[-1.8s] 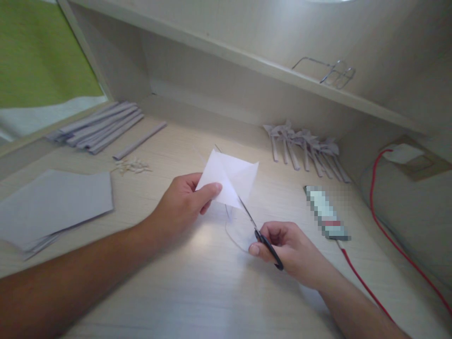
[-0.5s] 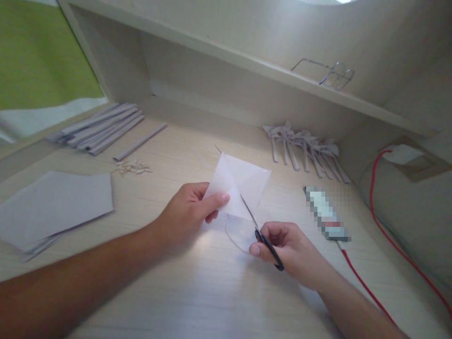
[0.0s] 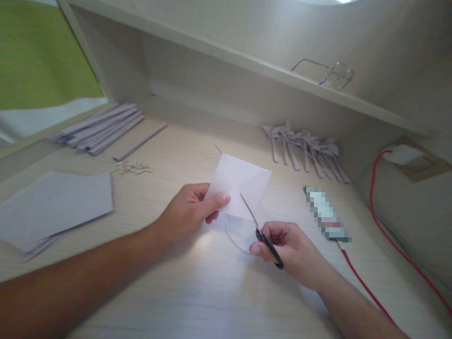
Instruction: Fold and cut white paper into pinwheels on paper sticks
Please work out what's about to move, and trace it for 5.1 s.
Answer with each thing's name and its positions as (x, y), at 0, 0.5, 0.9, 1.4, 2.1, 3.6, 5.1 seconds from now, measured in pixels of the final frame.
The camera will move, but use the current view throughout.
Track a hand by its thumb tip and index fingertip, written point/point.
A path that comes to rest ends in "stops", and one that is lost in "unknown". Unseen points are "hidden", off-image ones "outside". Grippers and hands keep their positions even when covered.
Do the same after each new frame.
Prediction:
white paper square: (238, 187) (239, 187) (238, 187) (239, 188) (239, 189) (230, 181) (235, 215)
black-handled scissors: (259, 232) (259, 232) (260, 232) (260, 232) (260, 231) (270, 218) (265, 215)
left hand: (231, 196)/(215, 217) (230, 196)/(214, 217) (230, 196)/(214, 217) (230, 197)/(214, 217) (231, 198)/(216, 217) (226, 191)/(211, 212) (240, 220)/(238, 218)
right hand: (247, 251)/(267, 253) (247, 251)/(269, 253) (246, 253)/(268, 253) (247, 251)/(267, 253) (246, 251)/(267, 253) (269, 226)/(278, 225) (257, 214)/(259, 199)

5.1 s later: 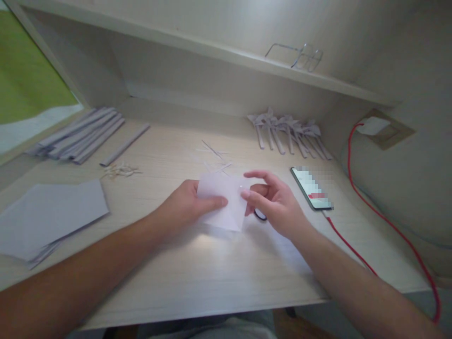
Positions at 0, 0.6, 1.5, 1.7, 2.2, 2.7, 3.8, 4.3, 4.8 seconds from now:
white paper square: (225, 199) (217, 189) (219, 192) (219, 192) (225, 202) (225, 209) (222, 194) (223, 196) (223, 198)
left hand: (230, 202)/(229, 202) (225, 190)/(227, 188) (229, 194)/(228, 190) (229, 194)/(229, 191) (226, 199)/(225, 202) (227, 214)/(224, 219) (229, 198)/(229, 198) (230, 199)/(227, 203) (231, 202)/(228, 202)
right hand: (244, 194)/(246, 181) (244, 213)/(243, 211) (247, 208)/(250, 207) (248, 206)/(254, 204) (254, 208)/(253, 204) (253, 204)/(252, 199) (239, 223)/(235, 223) (242, 225)/(238, 228) (241, 219)/(238, 220)

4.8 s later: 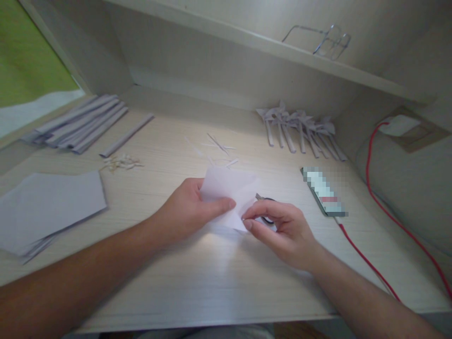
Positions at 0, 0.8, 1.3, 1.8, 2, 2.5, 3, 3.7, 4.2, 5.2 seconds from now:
white paper square: (229, 199) (229, 199) (229, 200) (230, 200) (230, 200) (230, 200) (230, 200) (231, 200) (231, 201) (231, 211)
left hand: (238, 204)/(234, 203) (237, 207)/(233, 204) (237, 204)/(233, 200) (238, 205)/(233, 203) (238, 206)/(233, 202) (238, 206)/(234, 202) (237, 206)/(233, 203) (238, 206)/(233, 202) (238, 204)/(233, 204) (235, 217)/(232, 220)
right hand: (248, 223)/(244, 224) (247, 225)/(243, 228) (246, 223)/(243, 226) (249, 227)/(247, 232) (247, 224)/(244, 228) (248, 224)/(244, 224) (248, 228)/(244, 226) (247, 226)/(245, 225) (247, 224)/(250, 224) (258, 205)/(263, 196)

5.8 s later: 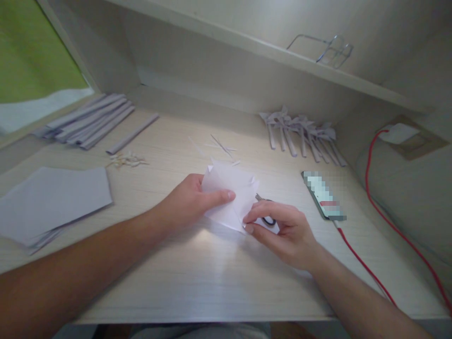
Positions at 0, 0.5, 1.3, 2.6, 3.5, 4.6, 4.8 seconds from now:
white paper square: (230, 195) (230, 197) (233, 200) (228, 195) (228, 196) (233, 204) (230, 195)
left hand: (238, 196)/(233, 200) (240, 199)/(235, 200) (239, 203)/(226, 211) (236, 192)/(231, 195) (237, 195)/(230, 198) (237, 206)/(234, 213) (237, 196)/(235, 203)
right hand: (248, 227)/(245, 226) (252, 222)/(248, 222) (261, 205)/(265, 202) (252, 222)/(247, 223) (253, 216)/(250, 214) (271, 198)/(273, 188) (257, 218)/(251, 207)

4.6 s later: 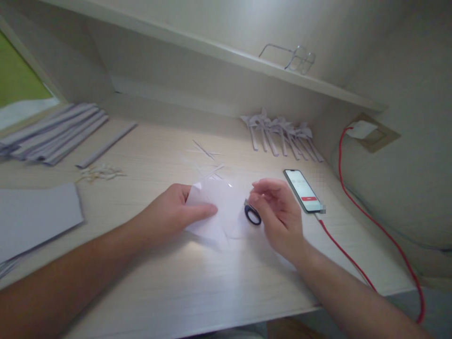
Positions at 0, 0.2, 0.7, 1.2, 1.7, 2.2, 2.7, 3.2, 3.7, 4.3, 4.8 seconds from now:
white paper square: (215, 209) (211, 200) (211, 200) (212, 202) (211, 202) (212, 203) (213, 200) (215, 198) (214, 200) (208, 196) (204, 193)
left hand: (219, 211)/(218, 218) (218, 201)/(217, 208) (218, 201)/(215, 208) (218, 205)/(216, 206) (220, 204)/(215, 203) (219, 204)/(213, 203) (220, 203)/(215, 206) (219, 196)/(217, 204) (217, 200)/(214, 204) (218, 201)/(214, 200) (214, 197)/(211, 189)
right hand: (252, 199)/(252, 190) (239, 221)/(232, 210) (235, 224)/(230, 224) (235, 220)/(228, 219) (237, 217)/(232, 216) (237, 215)/(234, 211) (239, 217)/(232, 214) (239, 218)/(231, 214) (241, 217)/(235, 217) (239, 218)/(232, 219) (241, 208)/(233, 198)

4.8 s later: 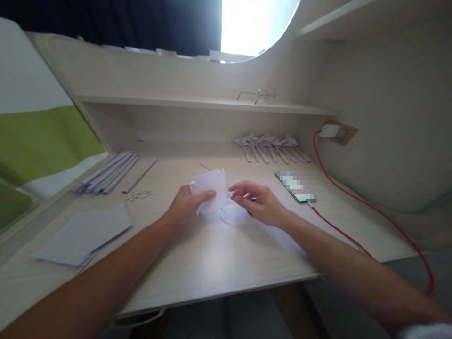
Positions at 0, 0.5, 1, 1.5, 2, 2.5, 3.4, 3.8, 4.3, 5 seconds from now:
white paper square: (210, 191) (210, 191) (212, 194) (216, 197) (211, 193) (204, 185) (198, 181) stops
black-handled scissors: (244, 199) (244, 199) (244, 199) (244, 199) (247, 201) (255, 200) (244, 207) stops
left hand: (218, 192)/(216, 190) (218, 192)/(215, 188) (218, 193)/(217, 194) (224, 197)/(220, 200) (218, 193)/(215, 195) (210, 185)/(210, 185) (205, 177)/(208, 174) (207, 178)/(209, 176) (207, 179)/(208, 178) (205, 180)/(207, 181)
right hand: (238, 198)/(231, 192) (247, 195)/(241, 193) (234, 201)/(232, 202) (235, 200)/(238, 207) (250, 204)/(254, 206) (260, 203)/(262, 208) (238, 216)/(247, 214) (238, 216)/(248, 214) stops

